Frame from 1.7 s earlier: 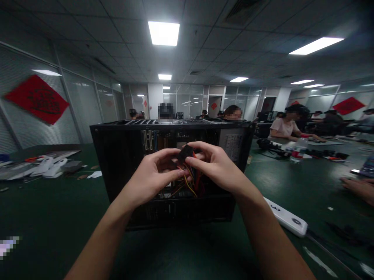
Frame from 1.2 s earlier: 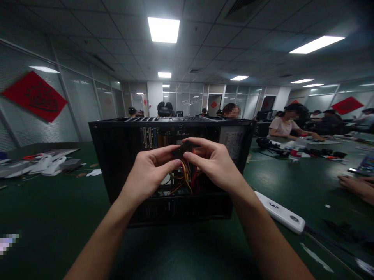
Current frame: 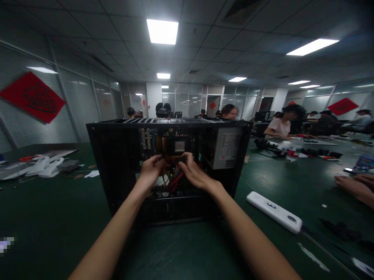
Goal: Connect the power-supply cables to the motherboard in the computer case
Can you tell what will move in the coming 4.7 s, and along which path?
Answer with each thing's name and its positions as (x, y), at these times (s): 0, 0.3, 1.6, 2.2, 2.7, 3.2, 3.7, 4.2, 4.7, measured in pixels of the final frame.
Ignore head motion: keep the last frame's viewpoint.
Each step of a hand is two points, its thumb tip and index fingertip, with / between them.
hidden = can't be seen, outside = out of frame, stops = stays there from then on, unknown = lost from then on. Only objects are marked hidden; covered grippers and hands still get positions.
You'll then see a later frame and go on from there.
bundle of multicolored power-supply cables with connectors: (175, 176) (176, 177) (181, 180) stops
left hand: (168, 159)/(167, 157) (169, 162)/(169, 165) (181, 176)/(177, 179) (181, 173)/(177, 174) (181, 170)/(178, 176) (175, 169)/(175, 176) (180, 179)/(177, 185) stops
right hand: (180, 162)/(181, 157) (185, 166)/(186, 164) (184, 173)/(186, 170) (183, 172)/(185, 170) (183, 171)/(182, 167) (183, 170)/(180, 168) (184, 167)/(180, 166) (185, 170)/(181, 170) (186, 171)/(183, 170)

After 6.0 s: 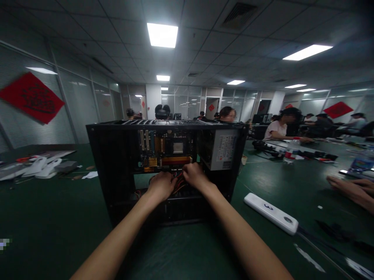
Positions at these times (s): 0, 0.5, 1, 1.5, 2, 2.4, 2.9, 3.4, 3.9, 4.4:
left hand: (176, 178)/(173, 183) (174, 172)/(175, 173) (173, 172)/(174, 176) (172, 172)/(173, 176) (171, 175)/(170, 177) (171, 174)/(170, 174) (172, 173)/(171, 175) stops

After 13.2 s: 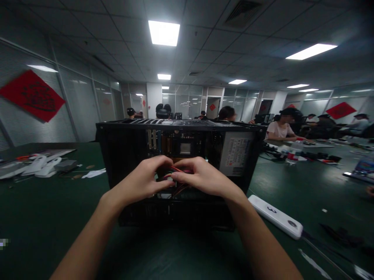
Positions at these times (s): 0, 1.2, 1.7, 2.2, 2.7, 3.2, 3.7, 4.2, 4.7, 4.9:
bundle of multicolored power-supply cables with connectors: (177, 176) (181, 176) (183, 174) (184, 173) (180, 175) (179, 181) (183, 184) stops
left hand: (174, 183)/(175, 168) (175, 169)/(173, 156) (178, 166)/(174, 156) (178, 163)/(175, 154) (171, 166)/(176, 155) (172, 170)/(175, 164) (175, 176)/(178, 175) (178, 176)/(182, 174) (177, 175)/(179, 171) (178, 174)/(178, 173)
right hand: (171, 176)/(170, 177) (178, 160)/(180, 168) (180, 156)/(183, 169) (181, 154)/(180, 166) (176, 156)/(179, 170) (184, 170)/(175, 165) (194, 176)/(192, 176) stops

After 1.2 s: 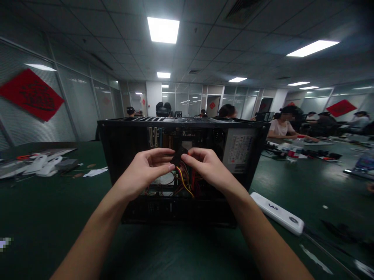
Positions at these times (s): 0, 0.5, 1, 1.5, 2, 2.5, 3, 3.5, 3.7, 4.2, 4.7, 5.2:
bundle of multicolored power-supply cables with connectors: (183, 173) (186, 171) (187, 170) (182, 172) (180, 178) (184, 181) stops
left hand: (178, 166)/(175, 154) (180, 163)/(176, 154) (180, 160)/(177, 151) (173, 164)/(178, 153) (173, 167)/(177, 162) (176, 174)/(179, 173) (179, 174)/(183, 172) (179, 172)/(180, 169) (179, 172)/(179, 171) (178, 172)/(180, 174) (179, 172)/(180, 173) (180, 171)/(182, 171)
right hand: (180, 157)/(182, 165) (182, 153)/(185, 167) (183, 151)/(182, 163) (178, 153)/(181, 168) (186, 168)/(176, 162) (196, 174)/(193, 174) (194, 176)/(192, 174) (193, 176)/(192, 175) (193, 176)/(191, 175) (193, 177)/(190, 175) (189, 171)/(186, 171) (189, 170)/(186, 171)

